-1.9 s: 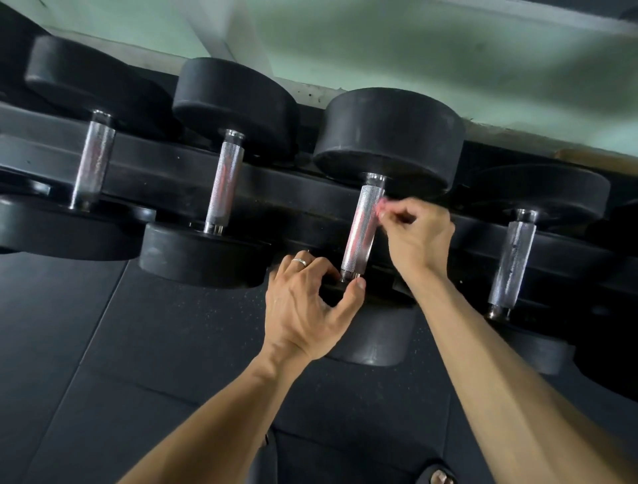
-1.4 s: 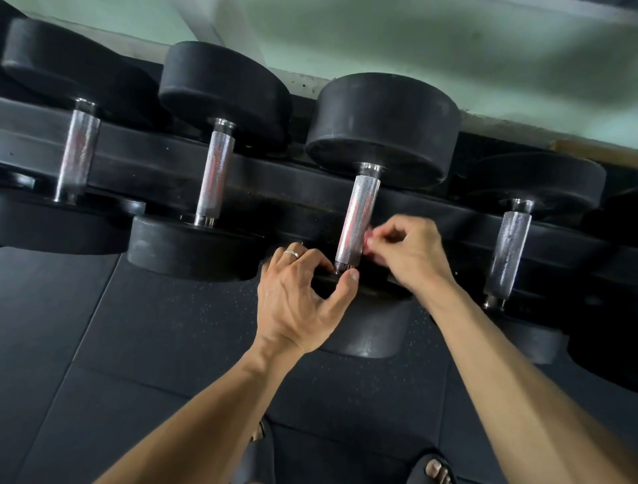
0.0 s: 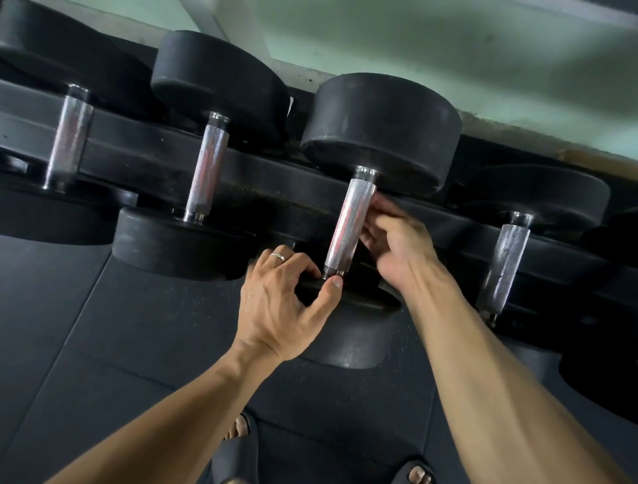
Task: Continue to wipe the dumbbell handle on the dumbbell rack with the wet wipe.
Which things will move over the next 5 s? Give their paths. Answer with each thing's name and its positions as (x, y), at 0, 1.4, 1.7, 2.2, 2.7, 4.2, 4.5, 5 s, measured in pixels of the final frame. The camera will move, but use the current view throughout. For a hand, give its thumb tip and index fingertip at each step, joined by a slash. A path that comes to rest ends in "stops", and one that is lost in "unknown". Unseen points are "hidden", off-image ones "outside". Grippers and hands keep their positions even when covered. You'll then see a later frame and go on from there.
pink wet wipe: (373, 203) (359, 262) (356, 260) (345, 191) (328, 243) (378, 256) (350, 251) (330, 188)
left hand: (334, 274)/(318, 282) (333, 274)/(317, 283) (332, 273)/(316, 283) (333, 273)/(315, 283) (333, 273)/(315, 283) (340, 277)/(327, 288) (343, 267)/(350, 252) (337, 199)/(325, 191)
right hand: (362, 224)/(363, 198) (375, 233)/(349, 262) (372, 224)/(350, 257) (395, 197)/(360, 190) (377, 225)/(335, 239) (373, 261)/(376, 251) (349, 261)/(349, 251) (359, 276)/(364, 268)

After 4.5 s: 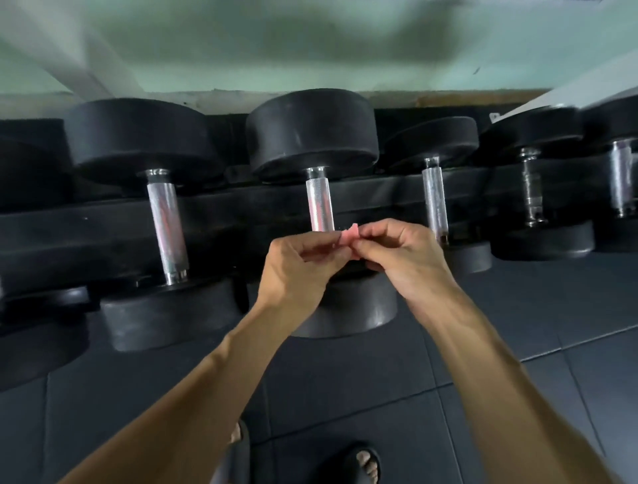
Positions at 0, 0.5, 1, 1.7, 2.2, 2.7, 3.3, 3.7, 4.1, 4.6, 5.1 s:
pink wet wipe: (350, 236) (293, 195) (303, 182) (302, 186) (305, 202) (316, 252) (310, 218) (308, 202) (307, 181) (312, 209) (318, 236)
left hand: (351, 250)/(350, 236) (303, 201)/(290, 199) (306, 194)/(303, 188) (306, 196)/(303, 186) (313, 218)/(308, 209) (317, 265)/(314, 256) (317, 224)/(308, 217) (314, 205)/(307, 198) (313, 183)/(305, 180) (319, 209)/(312, 207) (328, 236)/(315, 234)
right hand: (351, 243)/(350, 235) (354, 253)/(352, 246) (358, 257)/(348, 257) (360, 259)/(350, 262) (360, 259)/(349, 264) (359, 259)/(348, 264) (357, 257)/(350, 263) (351, 260)/(354, 254) (347, 266)/(362, 247) (348, 263)/(360, 254) (347, 266)/(356, 258)

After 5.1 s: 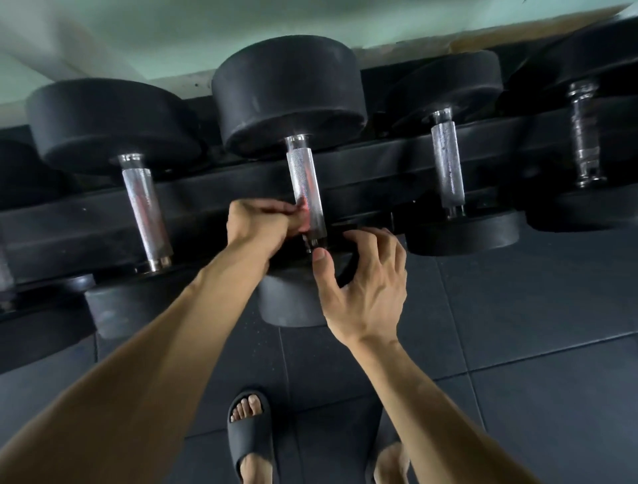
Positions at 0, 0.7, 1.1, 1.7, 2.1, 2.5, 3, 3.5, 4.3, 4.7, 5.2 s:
pink wet wipe: (302, 215) (312, 230) (304, 218) (295, 149) (302, 150) (306, 156) (317, 204) (311, 159) (325, 194) (326, 202) (280, 244)
left hand: (313, 214)/(300, 213) (314, 232)/(303, 224) (315, 218)/(301, 213) (300, 140)/(291, 144) (306, 141)/(297, 137) (311, 161)/(315, 154) (324, 206)/(327, 204) (308, 158)/(319, 154) (331, 185)/(334, 188) (330, 199)/(335, 197) (293, 252)/(286, 243)
right hand: (322, 248)/(343, 238) (325, 252)/(354, 219) (330, 254)/(366, 208) (329, 257)/(359, 215) (327, 254)/(356, 217) (327, 254)/(355, 218) (328, 254)/(357, 218) (329, 256)/(359, 217) (330, 257)/(367, 217) (339, 276)/(390, 227) (324, 268)/(351, 230)

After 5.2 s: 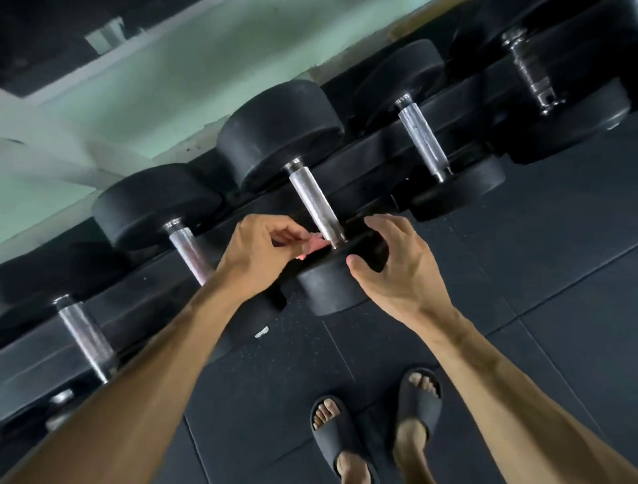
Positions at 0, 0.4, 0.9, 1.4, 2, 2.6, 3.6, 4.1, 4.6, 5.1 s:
pink wet wipe: (312, 245) (235, 279) (205, 268) (189, 231) (185, 228) (196, 243) (210, 270) (216, 273) (219, 280) (191, 233)
left hand: (323, 247)/(316, 242) (233, 274)/(226, 271) (174, 298)/(181, 301) (193, 302)/(206, 316) stops
right hand: (351, 252)/(362, 216) (233, 289)/(229, 265) (207, 269)/(195, 264) (187, 232)/(185, 224) (175, 227)/(183, 225) (193, 249)/(197, 248) (205, 269)/(204, 266) (215, 273)/(214, 271) (222, 281)/(214, 276) (192, 237)/(184, 228)

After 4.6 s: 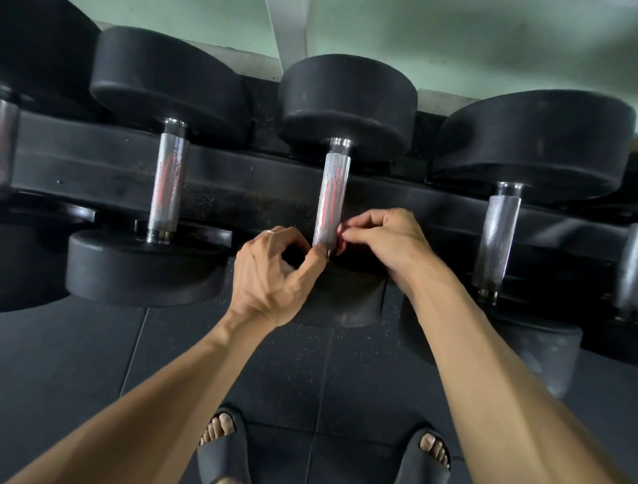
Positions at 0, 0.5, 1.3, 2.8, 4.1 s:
pink wet wipe: (341, 237) (350, 168) (350, 161) (310, 230) (312, 208)
right hand: (341, 239)/(343, 229) (345, 172)/(352, 157) (342, 176)/(343, 158) (370, 173)/(315, 221) (335, 209)/(310, 206)

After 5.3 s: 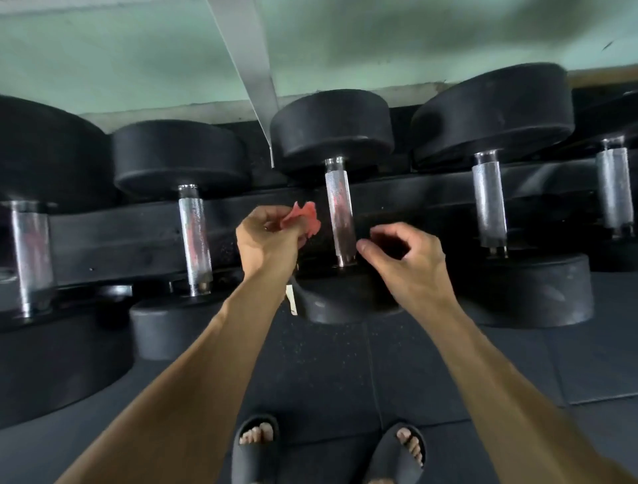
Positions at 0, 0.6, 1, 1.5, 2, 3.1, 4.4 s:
pink wet wipe: (303, 219) (323, 175) (324, 175) (331, 232) (327, 246) (331, 241) (327, 171)
left hand: (314, 212)/(299, 213) (325, 184)/(326, 175) (328, 188)/(328, 176) (327, 242)/(332, 228) (327, 247)/(331, 238) (334, 246)/(332, 237) (333, 179)/(327, 169)
right hand: (360, 244)/(365, 234) (380, 250)/(366, 249) (381, 250)/(368, 251) (380, 248)/(369, 253) (380, 249)/(367, 246) (381, 249)/(369, 251) (384, 249)/(371, 251)

